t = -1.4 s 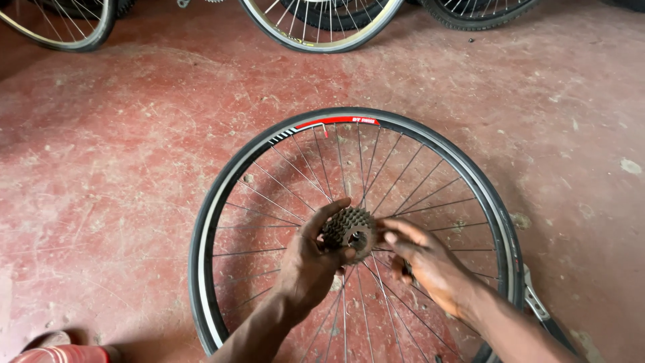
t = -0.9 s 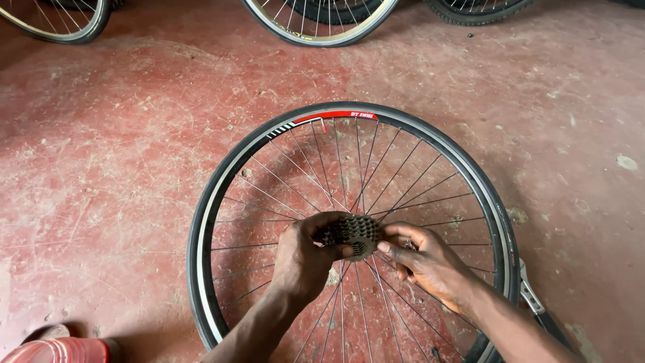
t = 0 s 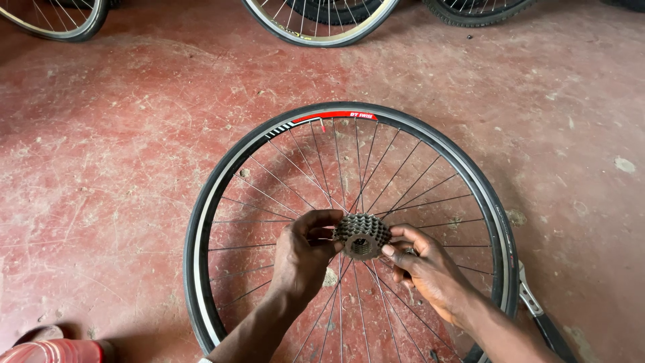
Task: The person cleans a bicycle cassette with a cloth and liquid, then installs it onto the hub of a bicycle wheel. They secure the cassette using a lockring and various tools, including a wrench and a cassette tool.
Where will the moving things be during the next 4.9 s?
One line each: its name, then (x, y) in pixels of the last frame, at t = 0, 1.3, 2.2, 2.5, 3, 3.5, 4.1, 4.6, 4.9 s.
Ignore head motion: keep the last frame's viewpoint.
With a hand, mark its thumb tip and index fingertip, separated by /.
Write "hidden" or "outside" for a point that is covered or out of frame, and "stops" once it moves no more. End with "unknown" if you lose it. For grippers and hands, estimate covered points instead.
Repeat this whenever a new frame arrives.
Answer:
bicycle cassette sprocket stack: (362, 236) (356, 231) (358, 230) (358, 230) (362, 203) (353, 226) stops
left hand: (339, 249)/(342, 218) (338, 240)/(331, 216) (344, 231)/(340, 219) (344, 229)/(341, 217) (354, 196)/(337, 190) (350, 228)/(331, 213) (341, 241)/(332, 216) (336, 244)/(330, 217) (343, 244)/(336, 216)
right hand: (388, 257)/(383, 239) (380, 239)/(377, 223) (381, 227)/(381, 220) (380, 226)/(381, 221) (388, 193)/(383, 188) (377, 218)/(373, 209) (377, 232)/(374, 216) stops

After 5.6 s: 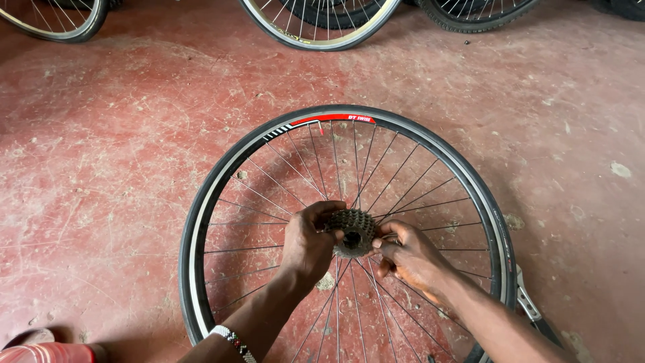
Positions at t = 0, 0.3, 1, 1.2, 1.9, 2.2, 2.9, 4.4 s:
small loose sprocket: hidden hidden hidden hidden (373, 240) (367, 239) (400, 245) (392, 243)
left hand: (344, 237)/(347, 207) (346, 230)/(354, 210) (339, 227)/(344, 214) (333, 235)/(338, 220) (348, 237)/(348, 238) (356, 252)/(352, 234) (372, 246)/(366, 237) (392, 272)/(393, 250)
right hand: (376, 245)/(374, 237) (374, 246)/(374, 243) (372, 248)/(368, 247) (375, 253)/(381, 248) (373, 224)/(364, 229) (364, 230)/(355, 227) (411, 194)/(371, 215) (422, 183)/(361, 197)

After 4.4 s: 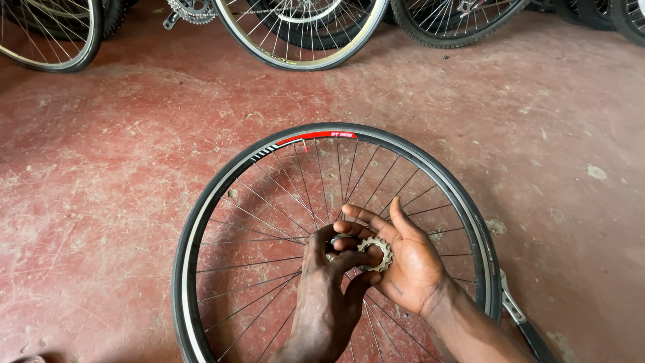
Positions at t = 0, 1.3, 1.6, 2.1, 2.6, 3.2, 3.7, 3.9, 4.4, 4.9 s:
small loose sprocket: (375, 254) (358, 241) (355, 239) (353, 242) (334, 244) (355, 227) (338, 249) stops
left hand: (376, 281)/(376, 260) (347, 254)/(350, 253) (344, 256)/(346, 252) (339, 257)/(343, 257) (316, 244)/(319, 245) (313, 250)/(316, 245) (323, 263)/(321, 255) stops
right hand: (400, 196)/(345, 211) (383, 205)/(351, 217) (381, 224)/(366, 228) (371, 232)/(366, 236) (378, 236)/(375, 217) (371, 235)/(368, 222) (356, 253)/(352, 242) (355, 252)/(353, 242) stops

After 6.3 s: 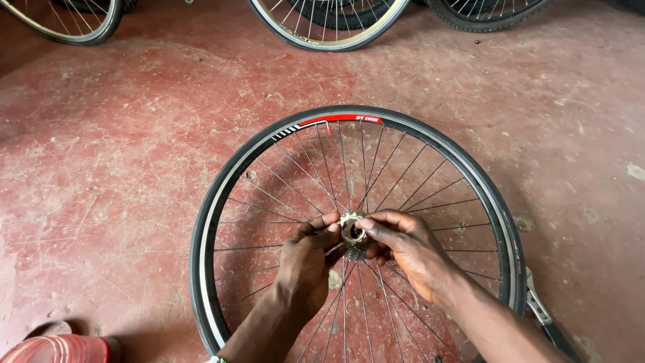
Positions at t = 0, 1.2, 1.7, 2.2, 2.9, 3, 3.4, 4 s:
left hand: (331, 229)/(335, 219) (342, 238)/(338, 224) (339, 236)/(338, 222) (337, 230)/(337, 220) (346, 244)/(345, 228) (347, 248)/(347, 230) (343, 249)/(344, 235) (340, 245)/(341, 232)
right hand: (364, 230)/(357, 227) (376, 232)/(370, 217) (381, 215)/(367, 219) (373, 227)/(367, 222) (372, 246)/(371, 230) (374, 244)/(373, 228) (374, 246)/(374, 235) (370, 237)/(372, 228)

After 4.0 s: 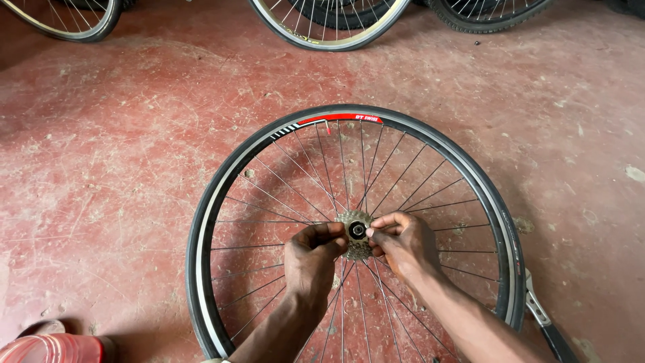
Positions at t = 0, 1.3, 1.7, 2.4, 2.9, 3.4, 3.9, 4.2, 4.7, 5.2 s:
cassette lockring: hidden hidden hidden hidden (514, 297) (458, 235) (427, 208) (392, 200) (376, 207) (374, 203)
silver cassette lockring tool: hidden hidden hidden outside outside (531, 307) (490, 220) (417, 184) (396, 199) (413, 213)
left hand: (340, 245)/(342, 232) (334, 257)/(336, 230) (385, 263)/(391, 256) outside (537, 316)/(529, 310) (463, 231)/(452, 236) (423, 202)/(429, 212) (384, 200)/(390, 194) (374, 205)/(379, 200) (365, 200)/(373, 196)
right hand: (370, 237)/(372, 228) (395, 236)/(394, 218) (491, 236)/(490, 225) outside (541, 306)/(536, 305) outside (478, 245)/(484, 220) (409, 208)/(411, 183) (392, 225)/(389, 198) (388, 220)/(386, 207)

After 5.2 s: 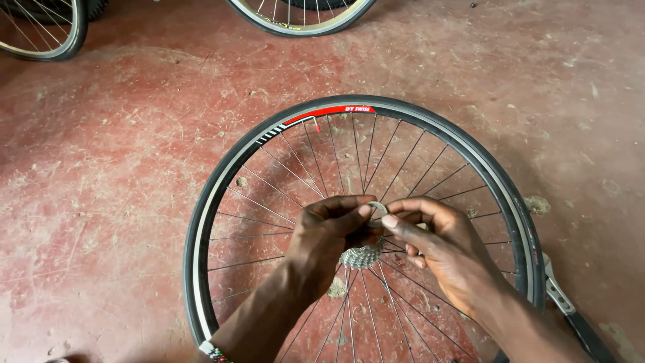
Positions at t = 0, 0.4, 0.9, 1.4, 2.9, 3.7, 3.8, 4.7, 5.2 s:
cassette lockring: (375, 214) (365, 227) (358, 236) (358, 235) (358, 236) stops
silver cassette lockring tool: (420, 227) (402, 221) (392, 232) (396, 237) (395, 232) hidden hidden hidden hidden
left hand: (364, 212)/(373, 205) (358, 226)/(353, 223) (342, 236)/(349, 233) (346, 243)/(343, 238) (346, 231)/(339, 230) (354, 229)/(339, 228) (354, 227)/(338, 227) (351, 216)/(334, 223) (352, 224)/(337, 228)
right hand: (393, 232)/(389, 215) (374, 225)/(375, 220) (369, 238)/(371, 233) (370, 242)/(375, 235) (365, 228)/(377, 230) (361, 231)/(375, 230) (365, 234)/(377, 229) (375, 234)/(385, 238) (373, 244)/(387, 241)

